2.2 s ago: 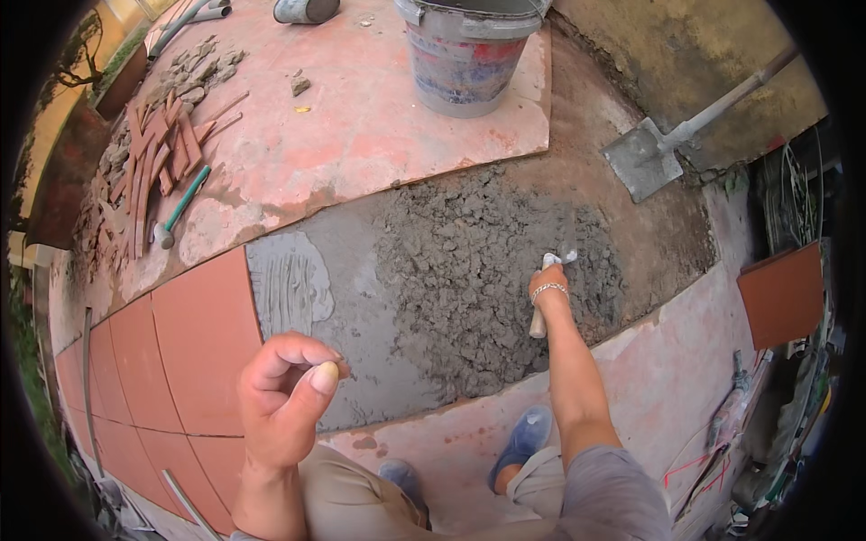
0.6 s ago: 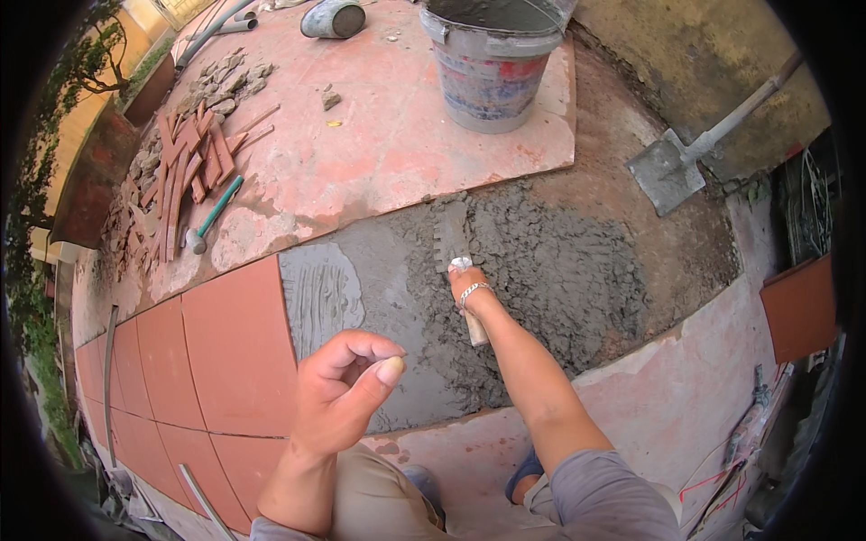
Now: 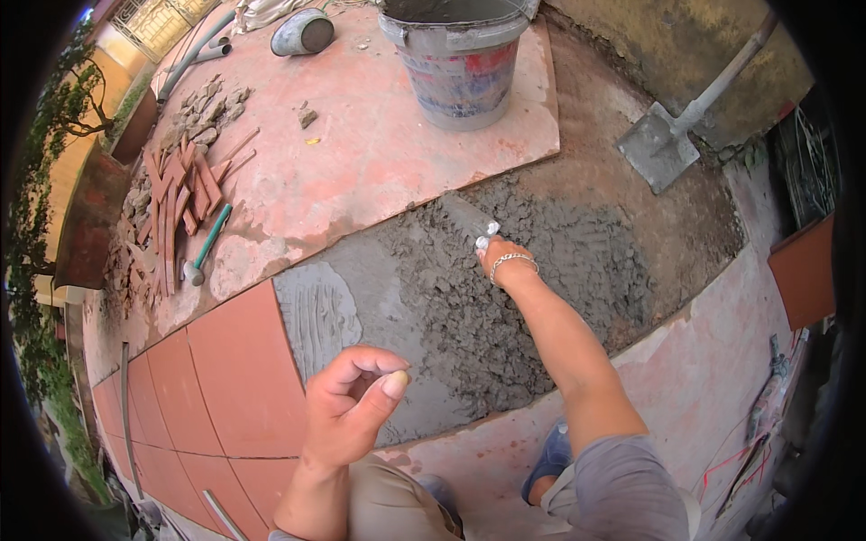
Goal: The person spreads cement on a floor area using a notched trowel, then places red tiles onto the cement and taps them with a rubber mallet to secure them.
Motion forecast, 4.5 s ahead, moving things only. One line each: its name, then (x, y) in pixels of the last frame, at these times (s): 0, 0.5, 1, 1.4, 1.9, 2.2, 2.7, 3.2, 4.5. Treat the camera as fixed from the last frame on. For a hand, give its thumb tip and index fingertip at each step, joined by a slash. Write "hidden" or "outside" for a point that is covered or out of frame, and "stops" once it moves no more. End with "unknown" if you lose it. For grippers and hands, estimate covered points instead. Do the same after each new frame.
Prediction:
notched trowel with wooden handle: (486, 237) (537, 241) (652, 284) (558, 245) (547, 227) (514, 232) (463, 255) (419, 286) (573, 271)
left hand: (401, 381)/(402, 367) (362, 406)/(358, 390) (326, 420)/(326, 408) (333, 427)/(330, 413) (311, 436)/(309, 422) (307, 440)/(305, 427) (341, 420)/(339, 405) (355, 408)/(354, 394) (347, 422)/(345, 407)
right hand: (485, 252)/(500, 251) (529, 243)/(541, 253) (636, 289)/(646, 295) (547, 256)/(559, 260) (539, 230)/(541, 244) (507, 235)/(510, 251) (454, 266)/(469, 268) (421, 303)/(437, 295) (571, 294)/(584, 290)

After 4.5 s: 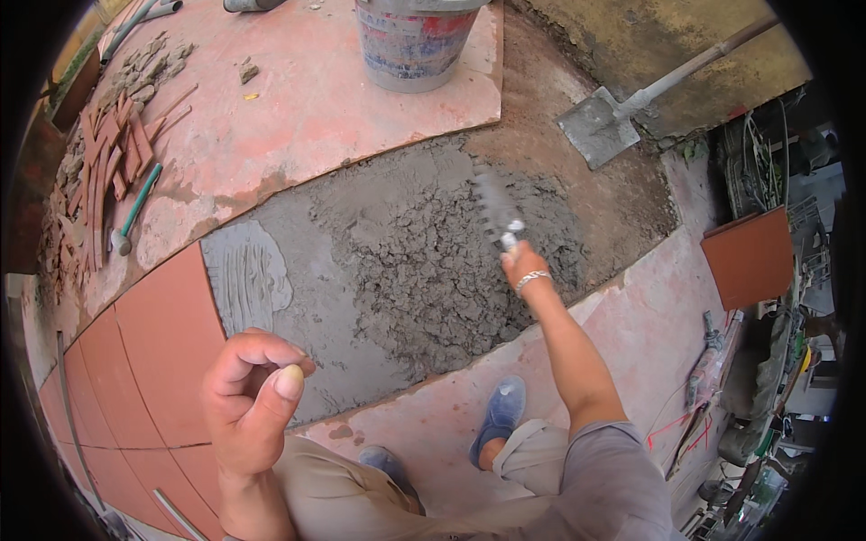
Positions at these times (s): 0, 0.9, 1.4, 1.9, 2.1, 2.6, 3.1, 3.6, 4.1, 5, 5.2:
notched trowel with wooden handle: (507, 234) (469, 283) (388, 192) (401, 210) (415, 204) (471, 185) (407, 211) (336, 242) (414, 251) (471, 345) (554, 275)
left hand: (294, 373)/(290, 356) (414, 408)/(411, 368) (381, 453)/(376, 402) (368, 443)/(365, 388) (355, 428)/(351, 373) (354, 432)/(349, 375) (338, 461)/(334, 406) (363, 453)/(359, 395) (271, 379)/(253, 336) (371, 327)/(363, 296) (386, 336)/(382, 306)
right hand: (506, 256)/(519, 253) (473, 302)/(479, 302) (401, 208)/(403, 192) (400, 225)/(417, 224) (413, 217)/(429, 217) (470, 189)/(482, 196) (406, 209)/(408, 231) (331, 248)/(349, 253) (413, 256)/(429, 268) (493, 358)/(503, 343) (553, 295)/(566, 291)

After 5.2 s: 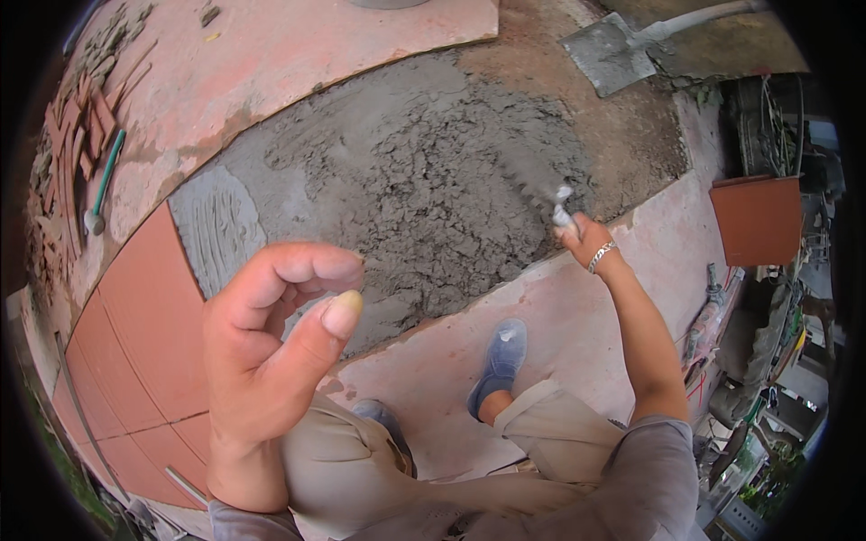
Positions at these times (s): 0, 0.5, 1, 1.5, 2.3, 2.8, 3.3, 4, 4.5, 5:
notched trowel with wooden handle: (560, 208) (584, 207) (508, 271) (483, 306) (474, 278) (468, 263) (538, 303) (536, 297) (487, 284) (437, 269)
left hand: (348, 310)/(342, 266) (420, 327)/(413, 279) (522, 285)/(520, 250) (528, 285)/(528, 251) (530, 296)/(525, 265) (524, 290)/(523, 259) (514, 282)/(518, 250) (501, 291)/(508, 260) (479, 248)/(477, 223) (380, 193)/(393, 160)
right hand: (559, 231)/(573, 227) (575, 221)/(589, 222) (511, 293)/(526, 283) (490, 315)/(497, 305) (476, 332)/(490, 324) (478, 286)/(487, 276) (478, 311)/(476, 307) (477, 321)/(477, 313) (434, 337)/(450, 328) (444, 291)/(464, 286)

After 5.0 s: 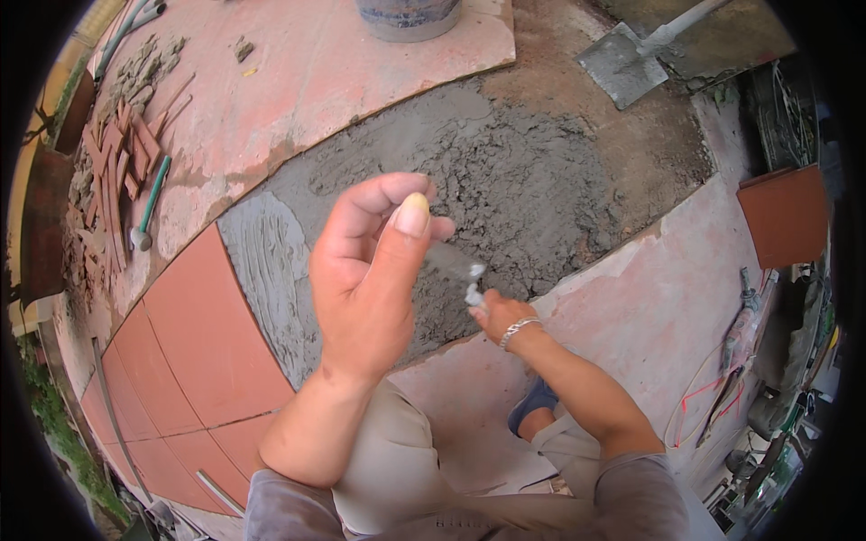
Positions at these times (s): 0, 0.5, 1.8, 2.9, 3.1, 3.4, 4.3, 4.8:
notched trowel with wooden handle: (472, 285) (597, 230) (457, 202) (389, 174) (409, 217) (369, 164) (447, 242) (408, 316)
left hand: (407, 208)/(418, 183) (353, 241)/(358, 216) (117, 435)/(110, 357) (137, 497)/(130, 424) (136, 494)/(138, 426) (138, 498)/(149, 434) (148, 498)/(115, 415) (136, 502)/(111, 426)
right hand: (479, 305)/(498, 301) (587, 243)/(598, 248) (466, 231)/(479, 219) (410, 179)/(411, 174) (426, 212)/(427, 205) (389, 172)/(392, 168) (461, 259)/(466, 245) (431, 326)/(431, 312)

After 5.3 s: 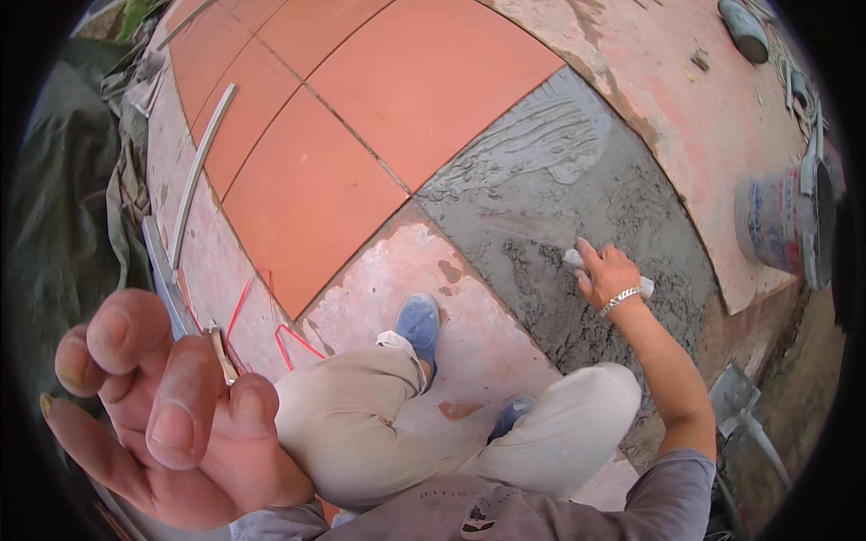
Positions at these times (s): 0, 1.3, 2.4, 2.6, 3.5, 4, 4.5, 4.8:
notched trowel with wooden handle: (571, 256) (531, 274) (575, 329) (584, 301) (524, 273) (553, 274) (632, 284) (652, 313)
left hand: (82, 419)/(84, 343) (139, 501)/(153, 486) (136, 447)/(158, 419) (141, 446)/(170, 419) (144, 463)/(173, 437) (144, 470)/(177, 444) (147, 463)/(181, 441) (138, 446)/(175, 424)
right hand: (587, 274)/(592, 262) (552, 289)/(554, 283) (574, 354)/(585, 343) (571, 320)/(580, 321) (523, 302)/(536, 292) (553, 289)/(564, 290) (626, 291)/(627, 300) (651, 314)/(637, 321)

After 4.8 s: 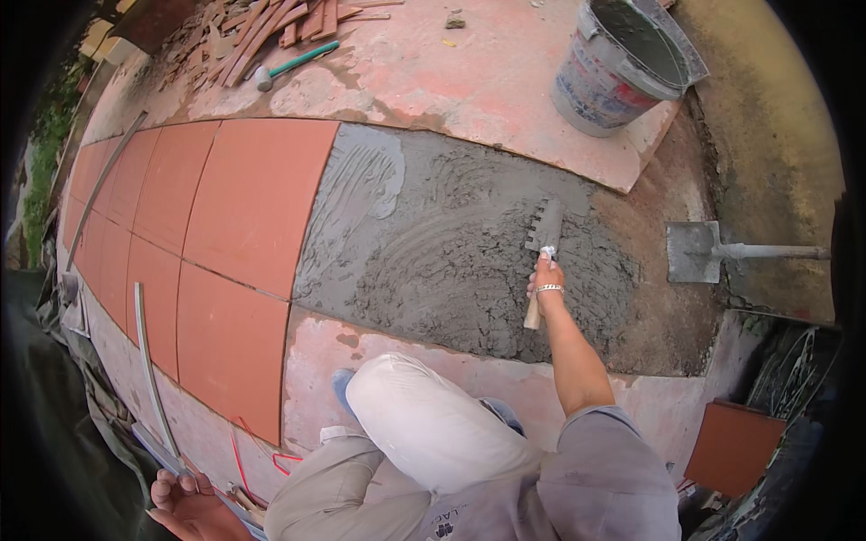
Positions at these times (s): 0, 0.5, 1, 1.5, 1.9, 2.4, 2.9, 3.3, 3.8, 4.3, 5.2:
notched trowel with wooden handle: (545, 253) (503, 224) (429, 192) (505, 197) (549, 214) (572, 248) (632, 311) (610, 309) (562, 328) (530, 339) (538, 349)
left hand: (151, 514)/(161, 485) (144, 493)/(155, 460) (152, 505)/(164, 474) (152, 481)/(167, 451) (156, 449)/(170, 422) (188, 421)/(183, 416) (190, 388)/(189, 380) (164, 394)/(185, 380) (168, 395)/(189, 389) (169, 412)/(193, 406) (178, 459)/(196, 443)
right hand: (545, 254)/(538, 269) (503, 218)/(489, 234) (422, 189)/(419, 206) (498, 202)/(505, 211) (543, 218)/(548, 228) (567, 247)/(560, 261) (624, 310)/(627, 321) (601, 317)/(607, 325) (557, 345)/(569, 342) (528, 362)/(541, 355) (542, 362)/(553, 355)

